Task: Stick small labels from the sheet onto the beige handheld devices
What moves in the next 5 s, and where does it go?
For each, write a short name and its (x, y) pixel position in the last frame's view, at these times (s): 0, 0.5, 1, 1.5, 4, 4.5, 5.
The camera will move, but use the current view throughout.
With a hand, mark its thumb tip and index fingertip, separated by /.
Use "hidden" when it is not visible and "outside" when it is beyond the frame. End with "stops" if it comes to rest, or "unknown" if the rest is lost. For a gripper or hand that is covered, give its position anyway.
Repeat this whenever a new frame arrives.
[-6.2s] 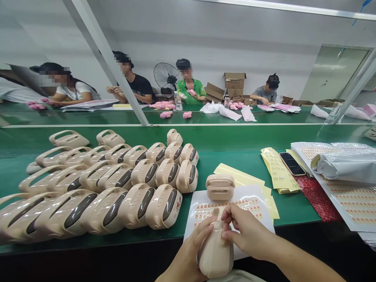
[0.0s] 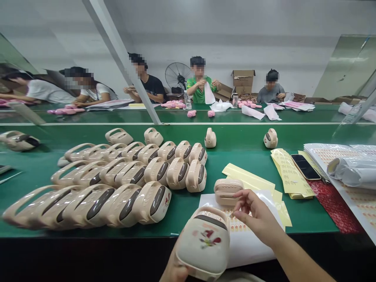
beige handheld device: hidden (216, 241) (214, 236) (216, 238) (263, 132) stops
beige handheld device: (210, 138) (210, 138) (210, 138) (210, 138) hidden hidden (255, 224)
right hand: (232, 212)/(232, 200) (220, 231)/(215, 215) (220, 227)/(219, 225) (217, 222)/(215, 196) (270, 173)/(266, 172) (295, 183)/(295, 186) (280, 200)/(281, 206)

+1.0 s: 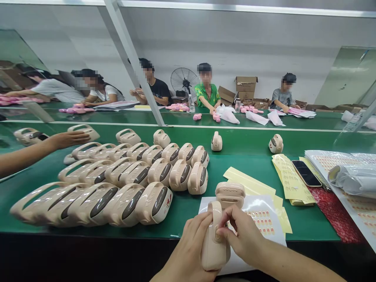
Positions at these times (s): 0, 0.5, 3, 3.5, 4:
beige handheld device: (215, 240) (217, 241) (264, 138) stops
beige handheld device: (217, 142) (217, 142) hidden hidden (255, 229)
left hand: (210, 262)/(218, 218) (217, 266)/(219, 218) unknown
right hand: (221, 231)/(220, 228) (218, 225)/(216, 200) (271, 179)/(266, 177) (296, 190)/(295, 192) (281, 205)/(282, 212)

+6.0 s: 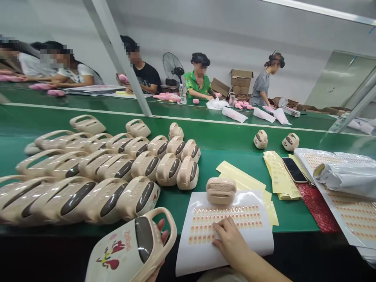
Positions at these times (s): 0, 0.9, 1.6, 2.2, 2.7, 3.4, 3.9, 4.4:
beige handheld device: (128, 251) (175, 237) (180, 238) (199, 256) (201, 252) (201, 252) (221, 221) (246, 136)
left hand: (99, 263)/(131, 224) (148, 249)/(171, 227) (156, 244)/(178, 224) outside/(199, 234) (200, 277)/(198, 233) (203, 279)/(199, 236) unknown
right hand: (213, 241)/(209, 230) (193, 239)/(199, 242) (194, 235)/(209, 234) (204, 235)/(207, 217) (204, 237)/(213, 227) (202, 250)/(203, 214) (230, 201)/(228, 207) (246, 129)/(247, 129)

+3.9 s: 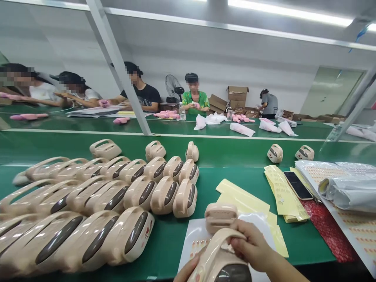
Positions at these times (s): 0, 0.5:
beige handheld device: (223, 261) (245, 150)
right hand: (232, 235)/(231, 239) (245, 144)/(246, 143)

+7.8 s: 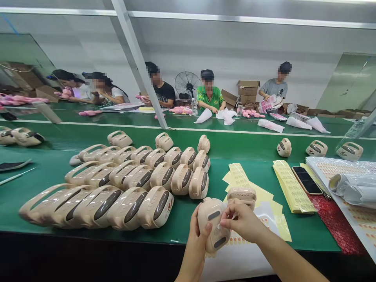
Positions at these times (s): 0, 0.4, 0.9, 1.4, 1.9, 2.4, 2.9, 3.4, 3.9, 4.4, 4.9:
beige handheld device: (213, 225) (212, 225) (195, 226) (179, 226) (175, 247) (174, 243) (189, 236) (192, 235) (200, 236) (218, 256) (219, 254)
right hand: (219, 224)/(222, 225) (220, 223)/(219, 225) (249, 179)/(250, 181) (253, 183)/(251, 181) (215, 259)/(207, 245) (214, 254)/(210, 262) (205, 237)/(209, 243) (207, 236)/(211, 238) (226, 212)/(230, 208) (220, 244)/(223, 228) (223, 245)/(225, 238)

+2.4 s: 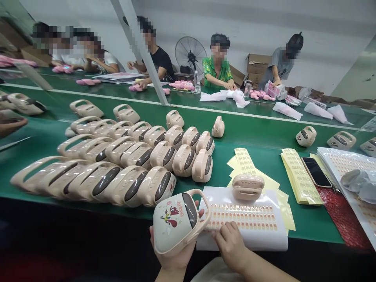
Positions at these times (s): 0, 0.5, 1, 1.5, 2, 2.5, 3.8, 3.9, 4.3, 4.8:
beige handheld device: (177, 222) (193, 220) (196, 219) (204, 219) (223, 243) (223, 240) (235, 164) (234, 154) (244, 138) (248, 139)
left hand: (153, 227)/(176, 200) (177, 224)/(189, 199) (179, 223)/(192, 208) (185, 222)/(199, 205) (220, 264)/(221, 219) (219, 258)/(220, 220) unknown
right hand: (216, 235)/(212, 241) (210, 224)/(213, 228) (211, 222)/(216, 223) (233, 200)/(237, 196) (226, 234)/(230, 217) (228, 232)/(231, 227) (251, 145)/(245, 145) (250, 146)/(243, 143) (262, 139)/(260, 133) (266, 140)/(265, 134)

